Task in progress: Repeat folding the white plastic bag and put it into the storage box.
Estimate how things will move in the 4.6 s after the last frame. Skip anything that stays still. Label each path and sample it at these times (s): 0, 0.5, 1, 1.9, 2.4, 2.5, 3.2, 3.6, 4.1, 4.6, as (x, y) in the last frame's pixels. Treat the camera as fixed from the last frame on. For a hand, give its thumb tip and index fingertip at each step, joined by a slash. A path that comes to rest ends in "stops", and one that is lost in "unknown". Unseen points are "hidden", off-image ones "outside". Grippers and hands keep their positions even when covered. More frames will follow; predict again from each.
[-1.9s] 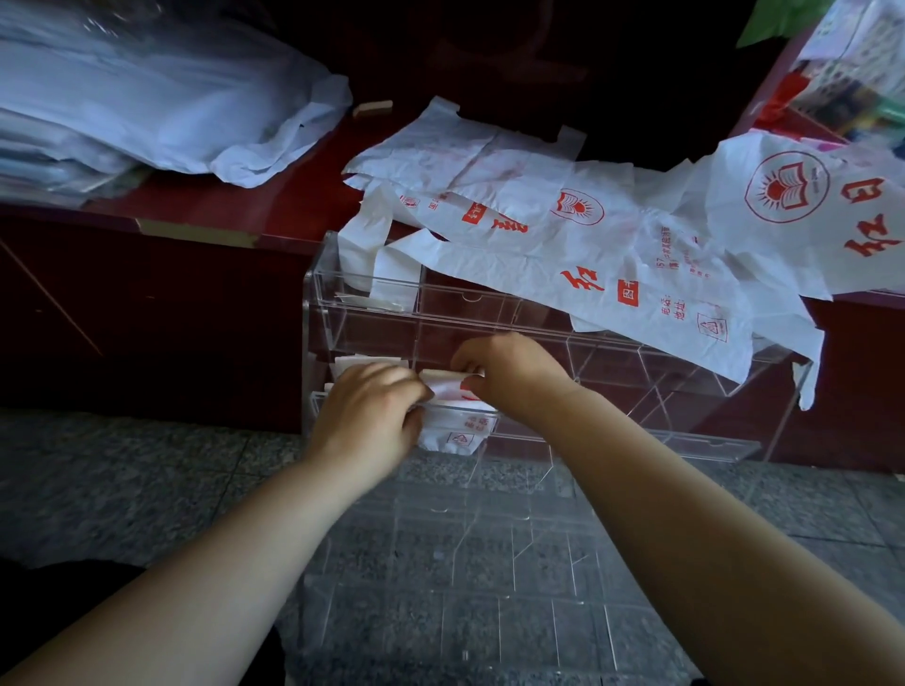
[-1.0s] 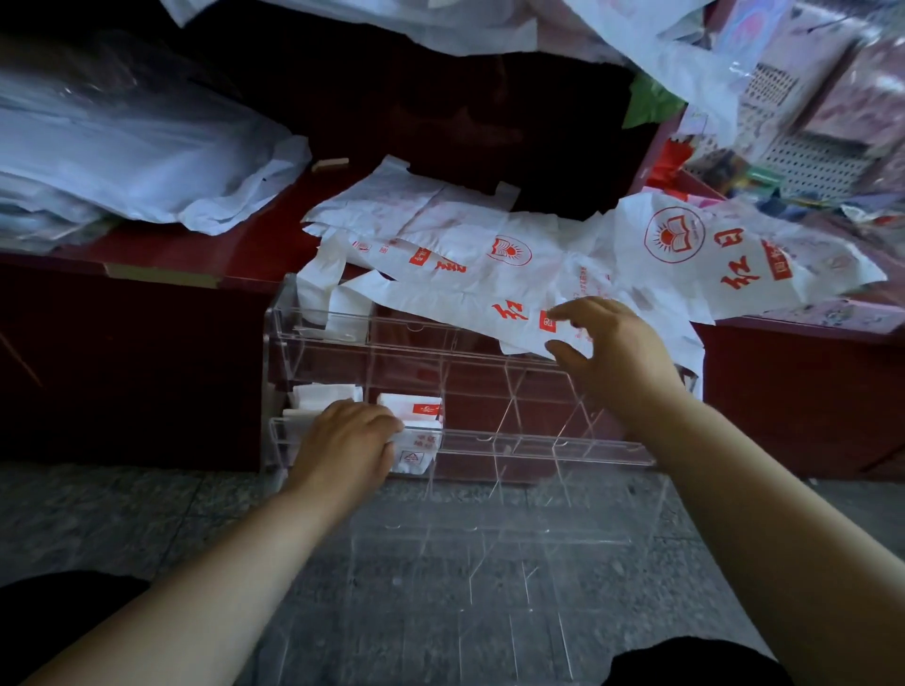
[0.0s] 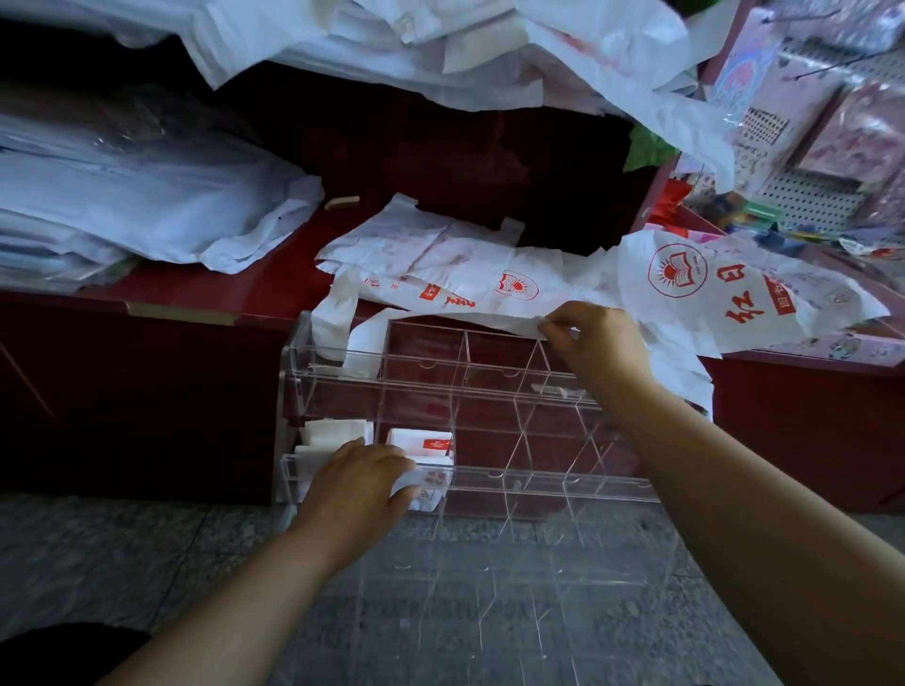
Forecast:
white plastic bag with red print: (530, 320) (527, 332) (536, 346) (527, 425) (511, 447) (507, 450) (512, 467) (524, 475) (480, 463) (512, 447)
left hand: (416, 479)/(419, 464) (424, 463)/(431, 433) (413, 464)/(428, 442) (409, 399)/(431, 408) (398, 424)/(426, 412) (398, 432)/(421, 420) (349, 375)/(330, 361) (425, 399)/(417, 423) (354, 427)/(375, 436) unknown
right hand: (542, 313)/(542, 319) (526, 335)/(527, 334) (468, 355)/(465, 334) (452, 491)/(452, 490) (600, 449)/(617, 438) (592, 460)/(594, 459) (623, 469)/(618, 483) (633, 504)/(620, 511) (610, 483)/(599, 484) (700, 516)/(639, 474)

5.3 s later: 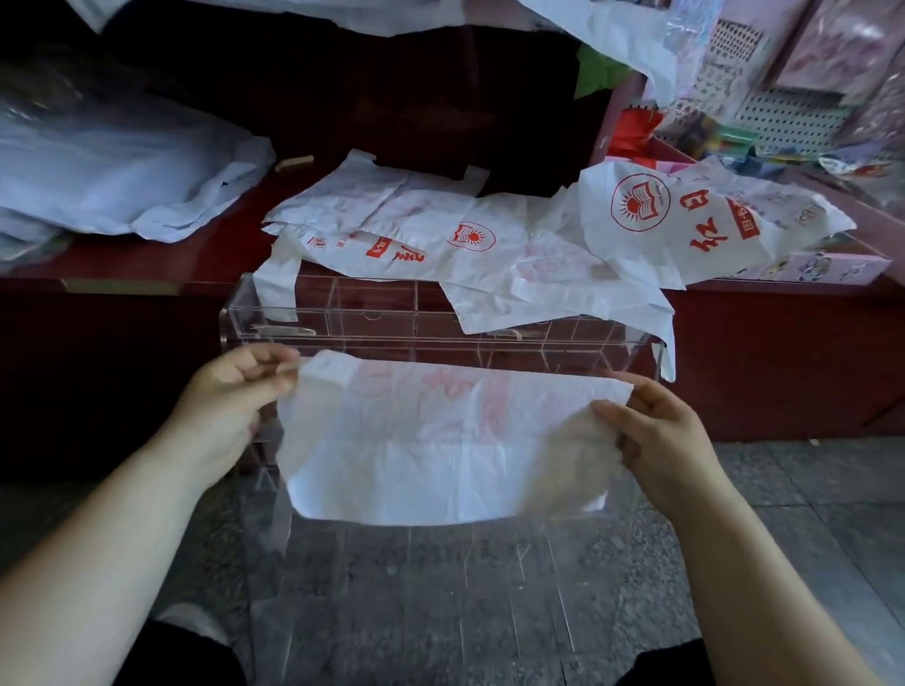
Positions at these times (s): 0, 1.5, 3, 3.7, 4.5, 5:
white plastic bag with red print: (452, 441) (439, 484) (477, 489) (414, 497) (473, 485) (491, 427)
left hand: (294, 373)/(300, 354) (454, 424)/(443, 430) (446, 469)/(406, 460) (449, 434)/(433, 447) (419, 465)/(379, 480) (354, 373)/(350, 410)
right hand: (589, 404)/(597, 387) (482, 434)/(516, 379) (514, 410)/(519, 422) (489, 424)/(494, 373) (602, 361)/(600, 374) (658, 364)/(655, 366)

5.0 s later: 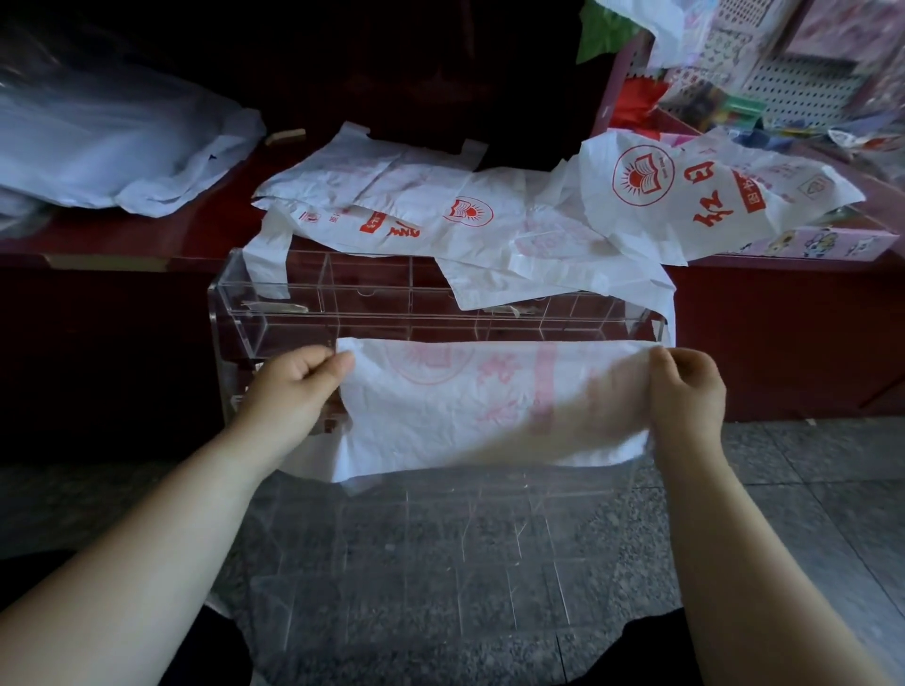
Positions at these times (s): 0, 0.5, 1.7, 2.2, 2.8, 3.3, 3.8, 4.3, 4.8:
white plastic bag with red print: (488, 405) (445, 431) (406, 427) (450, 456) (463, 478) (474, 436) (497, 400) (440, 306) (454, 343)
left hand: (347, 350)/(343, 388) (411, 377)/(397, 390) (284, 309)/(263, 359) (415, 416)/(402, 322) (431, 432)/(405, 463) (375, 363)/(355, 413) (420, 473)/(417, 485) (383, 395)/(396, 389) (337, 390)/(335, 396)
right hand: (658, 340)/(655, 343) (440, 398)/(442, 376) (524, 428)/(526, 437) (541, 377)/(533, 387) (540, 368)/(537, 367) (558, 384)/(554, 395) (558, 320)/(547, 340) (547, 140)/(521, 170) (589, 287)/(587, 303)

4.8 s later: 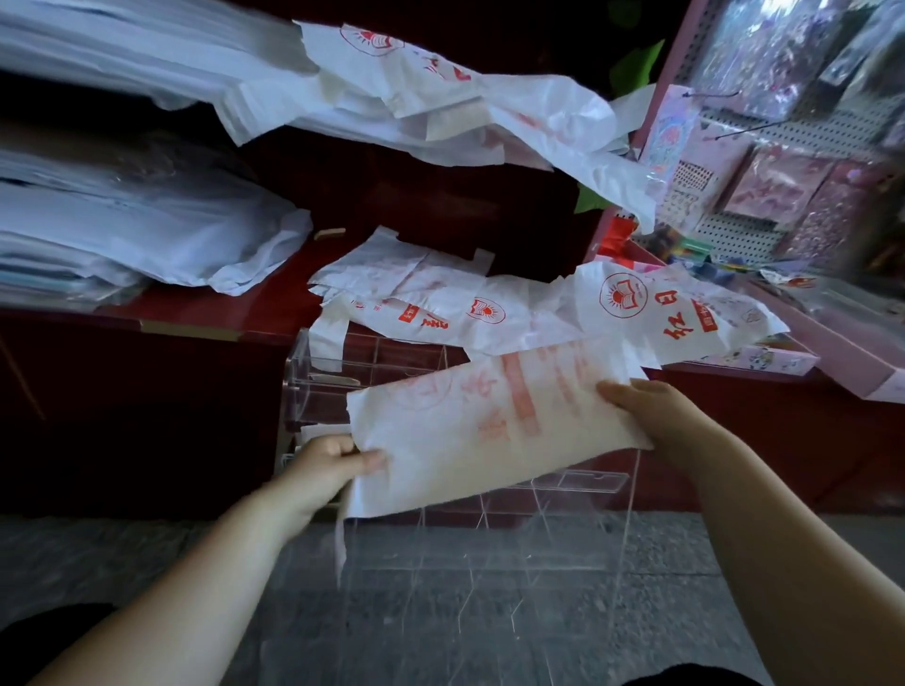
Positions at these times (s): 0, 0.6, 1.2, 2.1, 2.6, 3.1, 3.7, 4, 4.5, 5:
white plastic bag with red print: (488, 421) (475, 431) (480, 469) (448, 512) (461, 462) (482, 454) (454, 439) (442, 435) (452, 451) (419, 413)
left hand: (387, 455)/(388, 460) (353, 421)/(373, 427) (378, 452)/(370, 437) (469, 433)/(476, 448) (482, 475)/(472, 479) (443, 532)/(416, 522) (454, 461)/(448, 472) (450, 450)/(451, 456) (469, 511)/(472, 500) (438, 480)/(437, 470)
right hand: (593, 385)/(592, 397) (584, 432)/(590, 447) (587, 457)/(598, 442) (443, 363)/(452, 368) (514, 315)/(514, 327) (583, 329)/(575, 338) (519, 353)/(514, 356) (442, 477)/(436, 488) (441, 522)/(429, 545) (463, 561)/(471, 563)

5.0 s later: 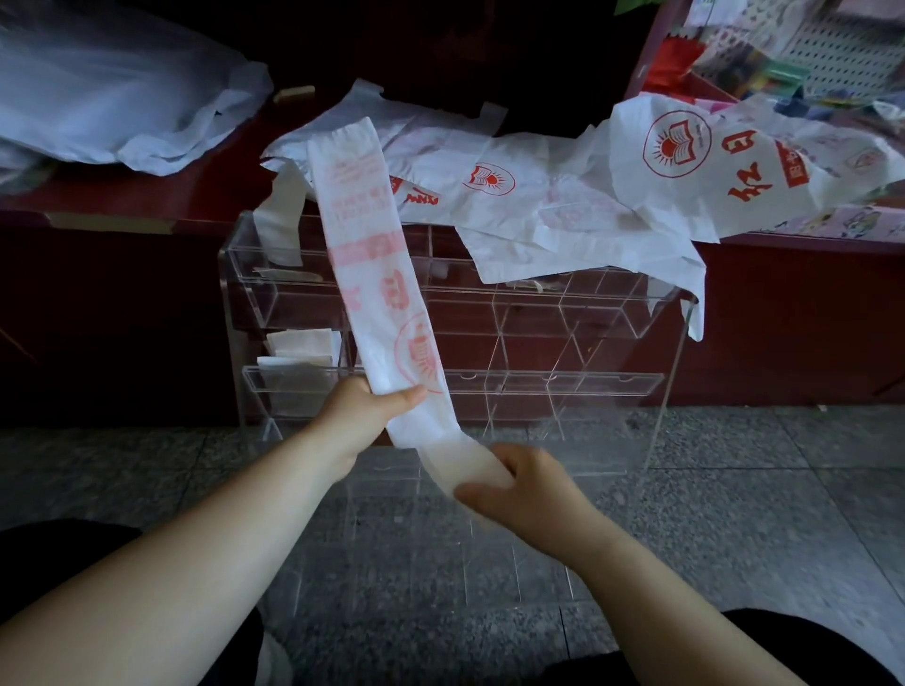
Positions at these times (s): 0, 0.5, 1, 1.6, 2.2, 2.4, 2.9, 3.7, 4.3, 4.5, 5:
white plastic bag with red print: (396, 311) (418, 318) (421, 323) (423, 343) (437, 338) (448, 341) (443, 354) (495, 369) (441, 368) (413, 356) (432, 411)
left hand: (427, 389)/(425, 378) (437, 386)/(458, 397) (442, 396)/(448, 393) (439, 394)/(450, 381) (427, 367)/(442, 363) (425, 354)/(456, 346) (447, 370)/(452, 361) (478, 424)/(467, 429) (438, 345)/(444, 352) (404, 326)/(408, 340) (434, 357)/(441, 362)
right hand: (452, 480)/(461, 483) (462, 411)/(443, 430) (462, 411)/(428, 421) (450, 417)/(446, 377) (446, 406)/(462, 446) (472, 392)/(478, 430) (457, 390)/(464, 386) (484, 371)/(480, 358) (423, 422)/(420, 430) (419, 471)/(415, 493) (458, 403)/(453, 374)

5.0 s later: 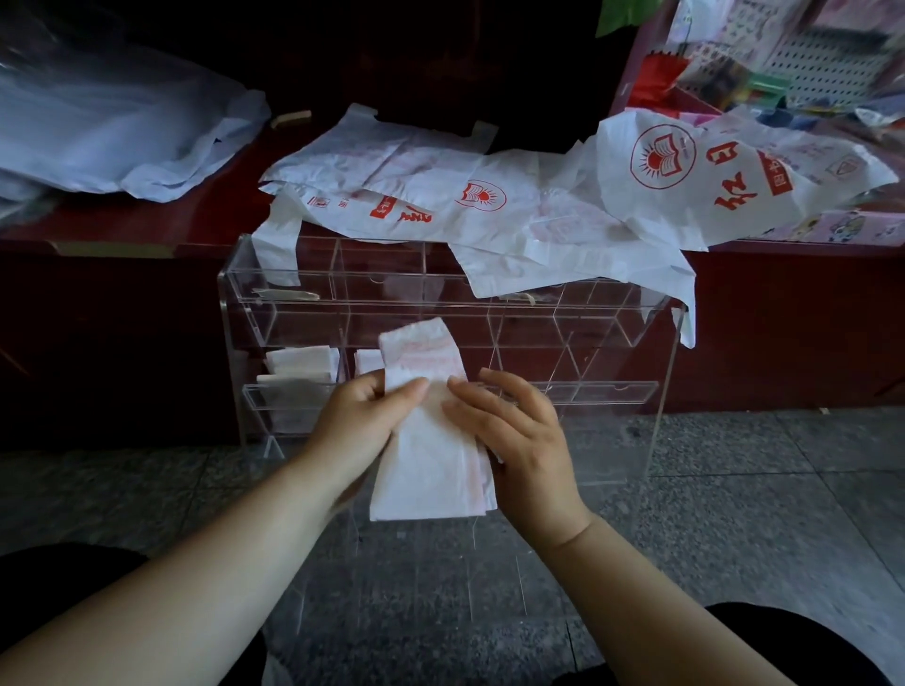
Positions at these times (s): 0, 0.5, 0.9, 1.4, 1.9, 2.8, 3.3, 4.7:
white plastic bag with red print: (428, 424) (434, 395) (465, 393) (444, 405) (432, 419) (492, 335) (452, 351) (459, 393)
left hand: (429, 371)/(436, 376) (417, 364)/(437, 357) (449, 364)/(485, 378) (439, 381)/(445, 382) (396, 356)/(392, 397) (387, 370)/(396, 359) (385, 421)/(392, 399) (379, 422)/(388, 395)
right hand: (453, 416)/(447, 387) (442, 427)/(436, 412) (485, 393)/(498, 434) (461, 406)/(468, 399) (474, 410)/(471, 425) (536, 321)/(514, 310) (481, 331)/(471, 349) (511, 330)/(521, 288)

